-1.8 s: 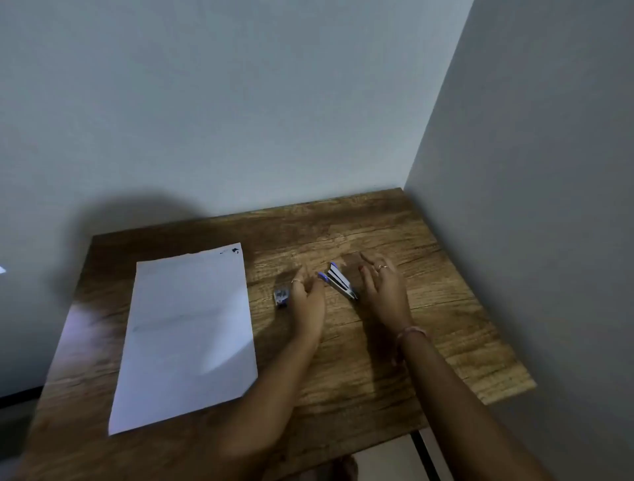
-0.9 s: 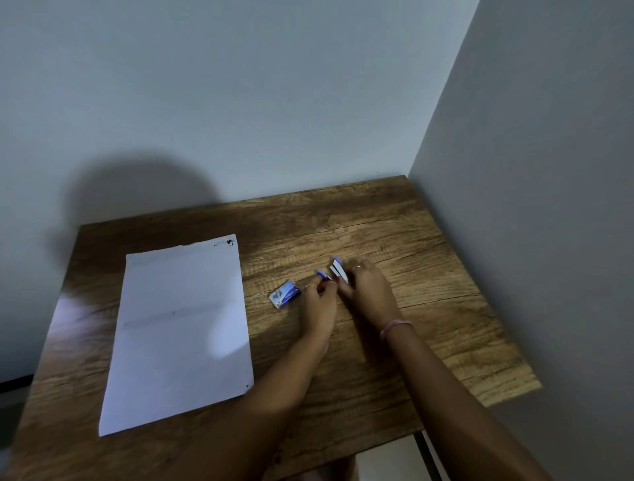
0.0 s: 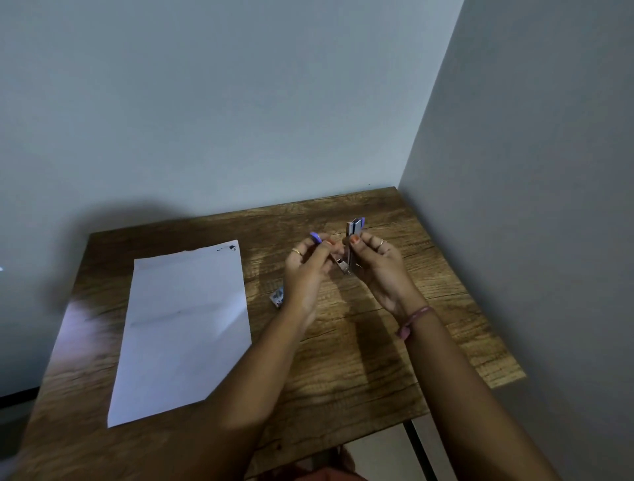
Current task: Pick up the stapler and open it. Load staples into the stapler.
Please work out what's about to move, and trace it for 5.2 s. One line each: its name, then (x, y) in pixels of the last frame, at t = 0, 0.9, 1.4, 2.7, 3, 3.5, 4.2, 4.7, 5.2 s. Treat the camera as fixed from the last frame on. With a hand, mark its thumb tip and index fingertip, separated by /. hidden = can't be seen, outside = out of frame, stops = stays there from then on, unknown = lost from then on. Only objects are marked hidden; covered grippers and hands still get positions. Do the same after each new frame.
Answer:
silver stapler with blue tips: (345, 252) (355, 267) (340, 270) (343, 240) (352, 261) (343, 261) (337, 279) stops
left hand: (331, 244)/(331, 238) (333, 260)/(338, 263) (334, 246)/(344, 246) (292, 223)/(324, 228) (346, 241)/(365, 244) (344, 241)/(359, 243) (341, 262)/(349, 264) stops
right hand: (352, 242)/(343, 235) (358, 231)/(346, 223) (349, 230)/(339, 223) (377, 193)/(374, 196) (365, 202)/(357, 195) (360, 215)/(355, 201) (352, 249)/(348, 247) (347, 244)/(349, 234) (348, 256)/(348, 250)

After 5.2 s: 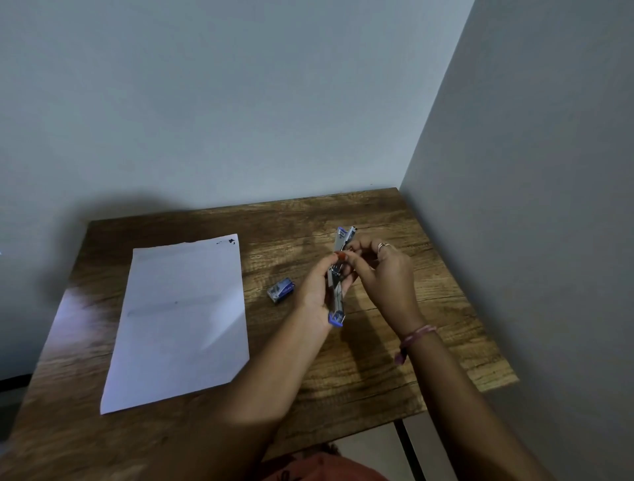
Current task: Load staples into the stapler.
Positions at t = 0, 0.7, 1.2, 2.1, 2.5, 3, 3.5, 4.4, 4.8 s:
silver stapler with blue tips: (338, 275) (327, 280) (323, 277) (316, 276) (317, 279) (313, 278) (308, 277) (318, 278) (308, 269)
left hand: (343, 257)/(347, 257) (333, 253)/(343, 253) (327, 251)/(334, 251) (324, 248)/(340, 252) (328, 255)/(343, 258) (322, 262)/(334, 261) (312, 274)/(318, 269) (315, 280)/(318, 262) (309, 272)/(307, 264)
right hand: (347, 254)/(348, 247) (333, 259)/(329, 255) (329, 256)/(326, 254) (353, 238)/(342, 224) (361, 244)/(340, 231) (357, 263)/(335, 250) (377, 285)/(370, 257) (379, 298)/(375, 281) (375, 294)/(369, 278)

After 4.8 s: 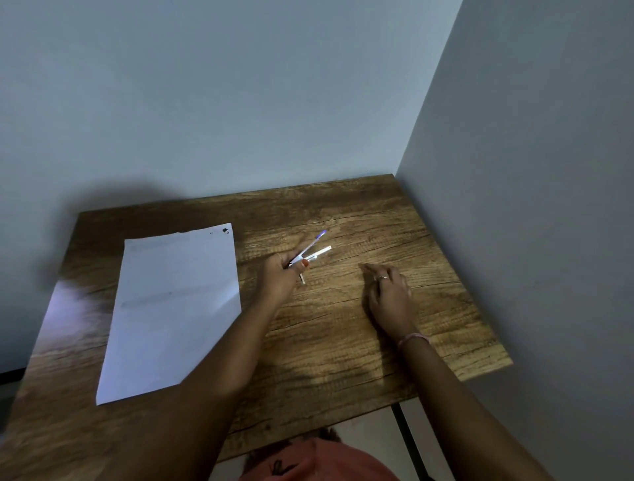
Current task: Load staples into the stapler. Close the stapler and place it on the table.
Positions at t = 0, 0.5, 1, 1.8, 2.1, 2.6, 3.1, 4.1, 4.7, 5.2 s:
silver stapler with blue tips: (303, 258) (303, 260) (309, 262) (308, 263) (323, 265) (321, 265) (306, 253) (335, 244) (332, 236) (332, 241)
left hand: (304, 260)/(301, 253) (307, 258)/(311, 254) (312, 257)/(319, 259) (314, 259)/(316, 262) (317, 266)/(319, 252) (314, 263)/(319, 248) (305, 252)/(314, 248) (336, 234)/(351, 235) (333, 224)/(349, 224) (334, 230)/(351, 228)
right hand: (371, 281)/(365, 266) (329, 268)/(318, 248) (347, 257)/(327, 238) (361, 273)/(350, 258) (370, 283)/(363, 271) (371, 283)/(363, 270) (372, 283)/(362, 270) (350, 237)/(359, 213) (362, 222)/(360, 207) (364, 213)/(361, 211)

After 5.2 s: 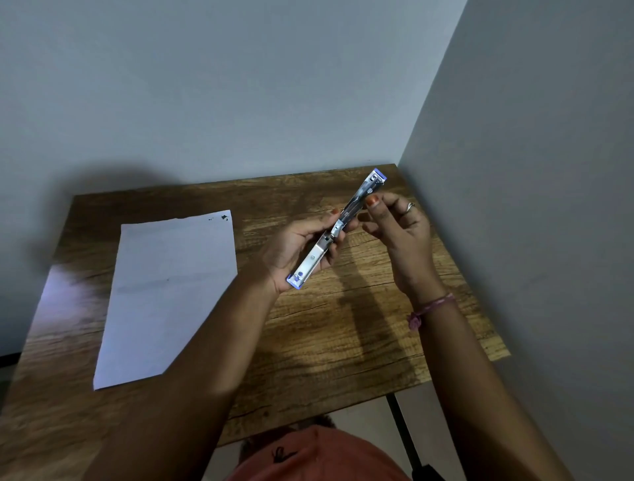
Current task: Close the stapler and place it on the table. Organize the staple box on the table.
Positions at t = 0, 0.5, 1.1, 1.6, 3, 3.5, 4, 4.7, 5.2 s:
silver stapler with blue tips: (335, 229) (335, 235) (315, 253) (323, 259) (326, 234) stops
small blue staple box: hidden hidden hidden hidden (276, 265) (279, 263) (280, 264) (281, 278) (285, 279)
left hand: (338, 218)/(354, 217) (335, 223)/(354, 221) (321, 275)/(326, 258) (306, 269)/(312, 254) (264, 233)/(265, 229) (286, 270)/(273, 244) (281, 269)/(271, 252) (280, 291)/(277, 261) (275, 290)/(275, 259)
right hand: (369, 201)/(366, 199) (367, 209)/(359, 205) (352, 260)/(355, 223) (349, 266)/(345, 257) (353, 248)/(356, 250) (350, 256)/(351, 257) (363, 255)/(360, 251) (291, 276)/(296, 278) (291, 276)/(296, 282)

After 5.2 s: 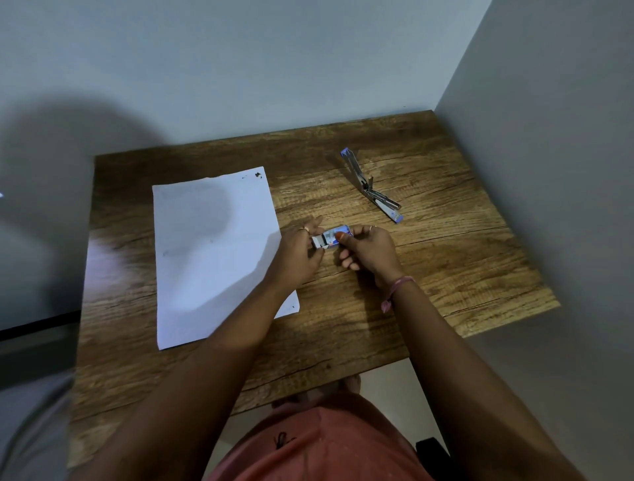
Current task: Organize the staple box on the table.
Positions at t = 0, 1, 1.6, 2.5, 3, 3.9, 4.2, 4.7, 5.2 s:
small blue staple box: (332, 237) (315, 245) (312, 243) (333, 231) (332, 230) (325, 232) (322, 233) (316, 225) (311, 214)
left hand: (321, 249)/(318, 217) (313, 253)/(308, 218) (313, 251)/(310, 220) (321, 251)/(307, 222) (319, 251)/(305, 222) (323, 251)/(304, 220) (325, 250)/(306, 224) (325, 236)/(309, 223) (325, 211)/(301, 202)
right hand: (338, 235)/(343, 240) (320, 235)/(322, 232) (315, 239)/(325, 242) (378, 231)/(378, 236) (356, 226)/(360, 225) (347, 225)/(334, 216) (337, 232)/(328, 216) (366, 243)/(354, 233) (367, 267)/(361, 252)

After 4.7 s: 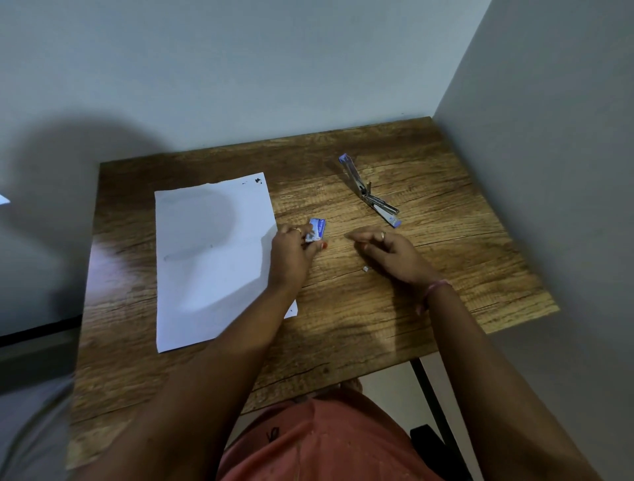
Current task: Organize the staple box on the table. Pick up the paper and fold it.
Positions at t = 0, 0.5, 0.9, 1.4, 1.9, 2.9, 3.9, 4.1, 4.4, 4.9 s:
silver stapler with blue tips: (367, 195) (367, 195) (367, 195) (367, 198) (356, 195) (380, 172) (377, 183) stops
small blue staple box: (315, 230) (310, 219) (306, 221) (306, 221) (306, 221) hidden hidden hidden hidden hidden
left hand: (323, 241)/(308, 228) (323, 216)/(300, 207) (355, 192)/(331, 181) (361, 187)/(360, 193) (345, 181)/(350, 185) (384, 171)/(380, 144) (379, 182)/(377, 160) (382, 185)/(378, 165) (380, 185)/(376, 164) (376, 180)/(377, 158)
right hand: (364, 248)/(351, 237) (365, 271)/(359, 257) (371, 263)/(366, 250) (377, 259)/(372, 254) (390, 256)/(381, 249) (405, 188)/(405, 170) (392, 200)/(390, 190) (390, 205)/(387, 197) (398, 207)/(393, 197) (416, 199)/(394, 194)

